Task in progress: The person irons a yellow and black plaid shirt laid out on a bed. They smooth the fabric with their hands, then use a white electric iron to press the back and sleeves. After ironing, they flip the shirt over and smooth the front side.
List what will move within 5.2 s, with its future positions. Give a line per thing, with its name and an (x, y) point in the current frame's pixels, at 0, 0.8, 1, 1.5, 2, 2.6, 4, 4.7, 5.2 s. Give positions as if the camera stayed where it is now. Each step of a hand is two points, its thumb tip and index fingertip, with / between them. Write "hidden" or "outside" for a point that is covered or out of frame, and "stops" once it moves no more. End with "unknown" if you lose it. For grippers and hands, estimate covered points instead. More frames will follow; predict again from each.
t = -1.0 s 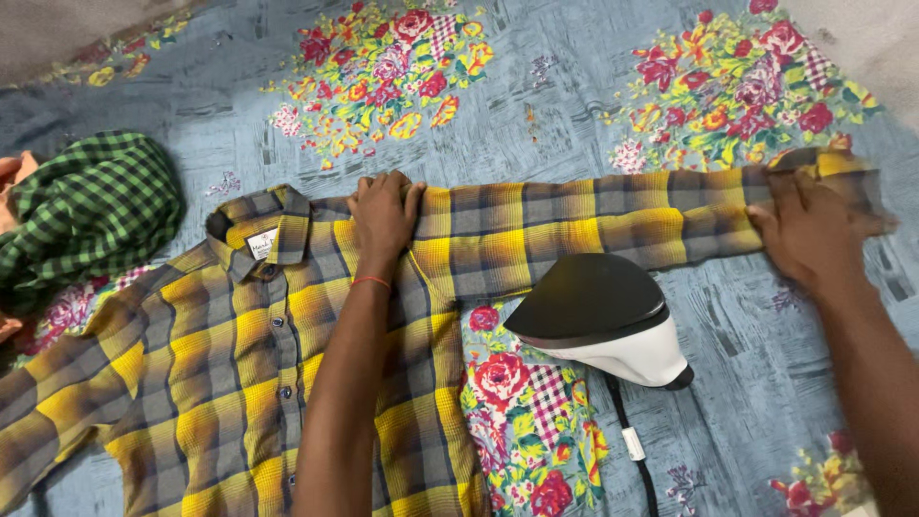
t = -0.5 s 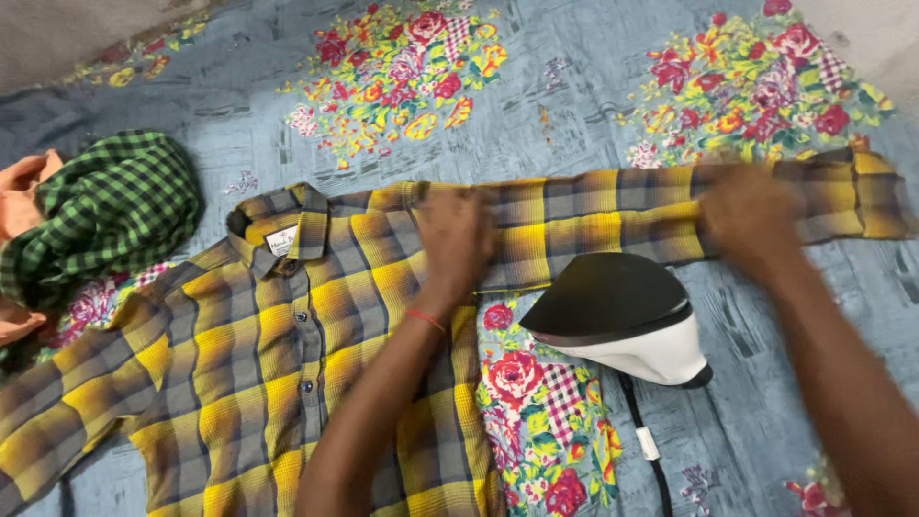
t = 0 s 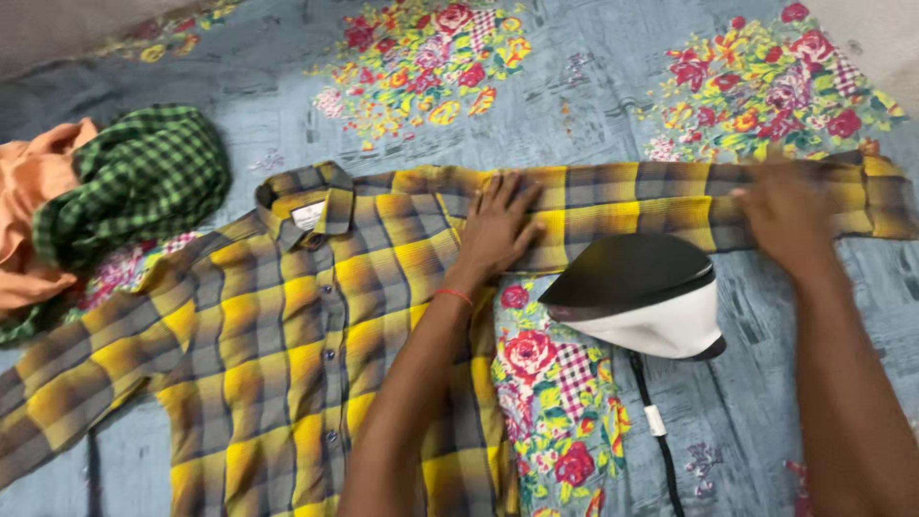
yellow and black plaid shirt: (337, 359) (363, 357) (364, 355) (371, 358) (348, 363) (350, 361) (391, 367) stops
left hand: (542, 224)/(535, 182) (264, 186)/(248, 189) (253, 174)/(234, 176) (262, 293)/(226, 256) (477, 393)/(470, 378) (510, 431)/(500, 404) (287, 440)/(263, 399) outside/(328, 507) outside
right hand: (733, 190)/(743, 155) (352, 240)/(364, 195) (353, 219)/(360, 179) (386, 239)/(398, 194) (489, 484)/(522, 462) outside (391, 389)/(369, 361) outside outside

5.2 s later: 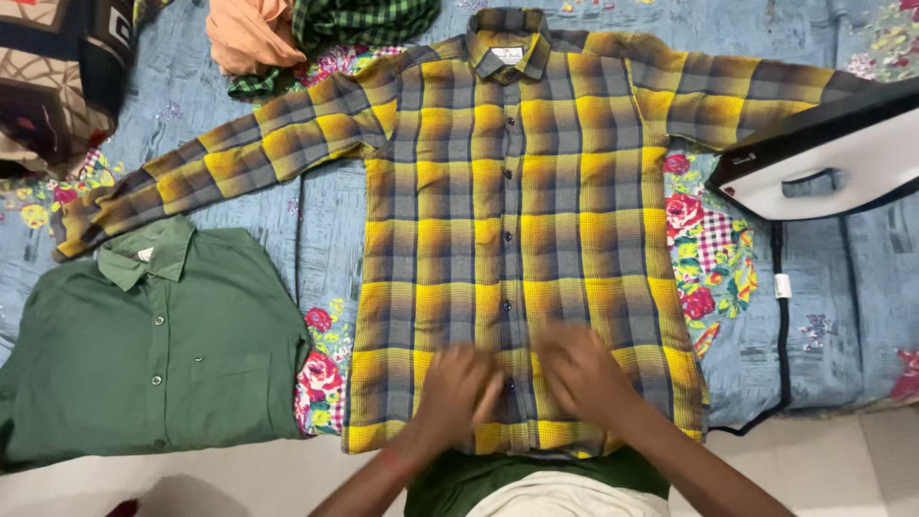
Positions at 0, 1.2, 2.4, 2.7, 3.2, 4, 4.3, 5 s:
white and black electric iron: (821, 155) (821, 155) (821, 155) (821, 155) (821, 155) (821, 155) (821, 155) (590, 141)
left hand: (497, 382)/(497, 360) (433, 148)/(422, 118) (501, 296)/(490, 245) (515, 420)/(508, 355) (532, 338)/(515, 297) (574, 318)/(579, 289) (790, 273)/(796, 219) (533, 139)/(527, 99)
right hand: (548, 369)/(538, 349) (591, 141)/(608, 108) (524, 282)/(520, 237) (528, 438)/(524, 367) (536, 331)/(545, 287) (666, 304)/(664, 302) (816, 240)/(891, 234) (597, 116)/(600, 64)

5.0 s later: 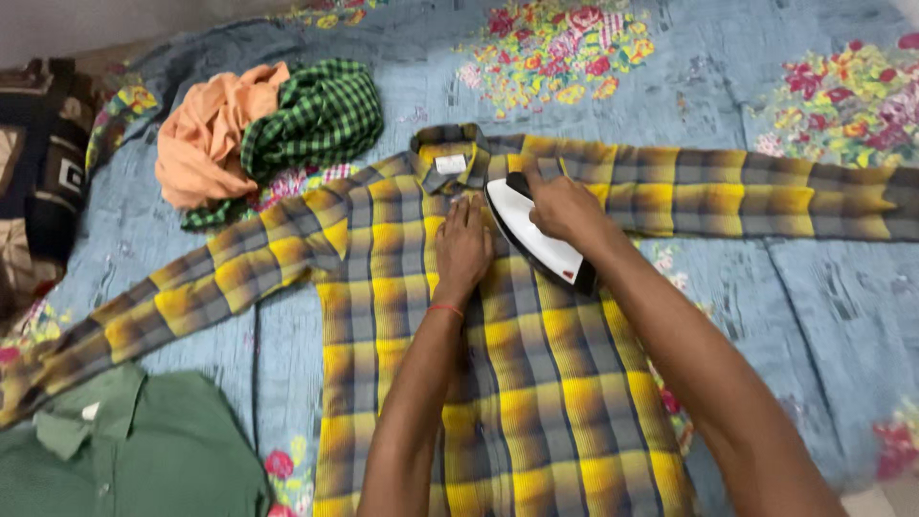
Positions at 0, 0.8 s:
white and black electric iron: (537, 233) (570, 191)
right hand: (541, 209)/(537, 161) (579, 174)/(563, 125)

